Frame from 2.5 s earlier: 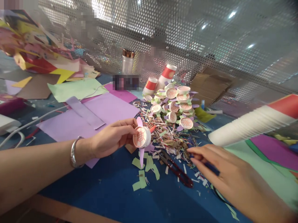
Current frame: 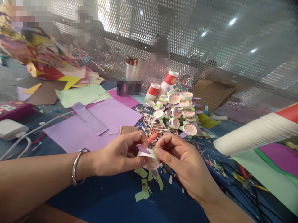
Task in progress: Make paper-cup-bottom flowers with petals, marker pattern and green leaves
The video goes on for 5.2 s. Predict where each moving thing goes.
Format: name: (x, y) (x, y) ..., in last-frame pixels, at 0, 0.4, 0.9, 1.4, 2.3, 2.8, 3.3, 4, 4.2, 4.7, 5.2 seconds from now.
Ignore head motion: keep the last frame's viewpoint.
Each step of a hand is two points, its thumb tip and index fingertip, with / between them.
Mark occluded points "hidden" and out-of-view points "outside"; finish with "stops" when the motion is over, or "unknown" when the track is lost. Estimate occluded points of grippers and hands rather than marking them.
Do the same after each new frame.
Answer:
paper cup bottom flower with purple petals: (149, 159) (147, 158) (147, 159) (142, 141) (144, 141) (144, 143) (145, 146) (145, 145) (144, 145) (145, 144) (144, 140)
blue hot glue gun: (215, 173) (215, 173) (215, 173) (215, 173) (215, 173) (204, 166) (208, 166) (213, 165) (205, 168) stops
small green paper leaf: (154, 153) (156, 149) (157, 148) (145, 128) (142, 129) (139, 131) (141, 134) (141, 133) (141, 134) (141, 133) (139, 128)
left hand: (152, 162)/(146, 153) (149, 166)/(145, 158) (150, 164)/(144, 156) (147, 142)/(137, 134) (148, 146)/(137, 136) (149, 148)/(138, 140) (152, 152)/(141, 146) (150, 150)/(139, 145) (151, 151)/(139, 146) (150, 150)/(140, 146) (149, 145)/(141, 140)
right hand: (154, 148)/(156, 150) (154, 150)/(155, 151) (153, 149)/(154, 150) (156, 152)/(153, 154) (196, 160)/(212, 169) (212, 174)/(204, 162) unknown

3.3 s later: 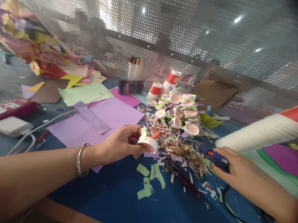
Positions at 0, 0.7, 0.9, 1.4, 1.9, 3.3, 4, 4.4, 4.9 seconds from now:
paper cup bottom flower with purple petals: (148, 145) (147, 144) (147, 144) (148, 143) (147, 139) (152, 160) (152, 163) stops
blue hot glue gun: (211, 166) (215, 165) (207, 167) stops
small green paper leaf: (143, 133) (144, 132) (143, 132) (144, 132) (142, 127) (151, 151) stops
small green paper leaf: hidden hidden hidden hidden hidden (160, 162) (165, 158) (165, 158) (161, 162)
left hand: (155, 151)/(143, 145) (153, 149)/(142, 143) (154, 150)/(142, 145) (152, 149)/(143, 144) (152, 144)/(144, 139) (146, 163)/(143, 158) (152, 168)/(147, 163) (153, 168)/(148, 163) (157, 170)/(149, 163)

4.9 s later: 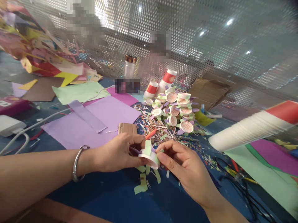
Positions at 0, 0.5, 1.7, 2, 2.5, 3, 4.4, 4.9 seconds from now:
paper cup bottom flower with purple petals: (149, 159) (150, 149) (148, 161) (146, 164) (147, 157) (138, 137) (146, 148) (145, 148)
blue hot glue gun: (197, 162) (197, 162) (197, 162) (197, 162) (197, 162) (197, 162) hidden (207, 167)
small green paper leaf: (148, 147) (146, 135) (140, 148) (141, 147) (143, 146) (130, 132) hidden hidden
small green paper leaf: (157, 157) (159, 139) (152, 152) (149, 152) hidden hidden hidden hidden
left hand: (153, 165)/(145, 158) (154, 155)/(144, 140) (154, 162)/(152, 133) (153, 167)/(157, 144) (152, 160)/(151, 144) (147, 141)/(136, 134) (150, 153)/(139, 142) (151, 153)/(141, 141)
right hand: (158, 153)/(157, 156) (157, 155)/(161, 137) (158, 161)/(156, 146) (154, 162)/(153, 146) (167, 156)/(165, 145) (198, 159)/(203, 161) unknown

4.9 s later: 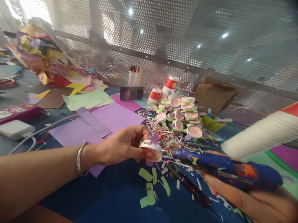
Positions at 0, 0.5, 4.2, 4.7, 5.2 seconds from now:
blue hot glue gun: (223, 169) (228, 175) (234, 179) (232, 178) (231, 177)
right hand: (211, 184)/(195, 162) (209, 186)/(195, 167) (213, 186)/(196, 170) unknown

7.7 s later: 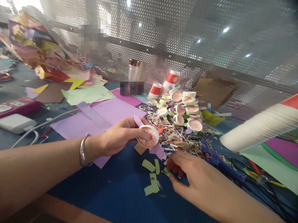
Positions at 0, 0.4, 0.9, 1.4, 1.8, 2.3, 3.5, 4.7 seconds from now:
paper cup bottom flower with purple petals: (148, 136) (148, 136) (149, 138) (149, 139) (152, 147) (153, 168) (149, 146) (147, 135)
long green paper leaf: (168, 172) (168, 171) (166, 171) (170, 167) (177, 159) (168, 168) (161, 140) hidden
left hand: (154, 134)/(151, 136) (154, 135)/(152, 136) (154, 137)/(152, 138) (157, 138)/(153, 139) (161, 150)/(157, 150) (163, 177)/(157, 173) (158, 151)/(154, 150) (155, 134)/(154, 139)
right hand: (174, 174)/(170, 174) (171, 172)/(171, 173) (173, 172)/(173, 177) (180, 167)/(176, 171) (182, 158)/(180, 160) (170, 165)/(171, 169) (166, 156)/(166, 159) (167, 153)/(166, 160)

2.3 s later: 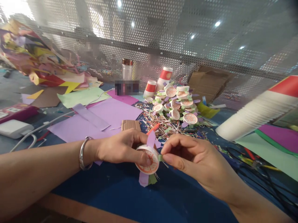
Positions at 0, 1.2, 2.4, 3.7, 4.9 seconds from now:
paper cup bottom flower with purple petals: (147, 159) (143, 140) (140, 130) (150, 143) (155, 142)
long green paper leaf: (161, 158) (153, 133) hidden (158, 134) (155, 128)
narrow green paper leaf: (154, 160) (154, 160) hidden hidden (165, 138)
left hand: (156, 167)/(151, 164) (151, 143)/(148, 143) (148, 128)/(147, 132) (159, 146)/(153, 143) (159, 142)/(150, 137)
right hand: (163, 155)/(164, 159) (161, 149)/(161, 152) (161, 146)/(161, 152) (159, 148)/(159, 144) (173, 144)/(165, 141)

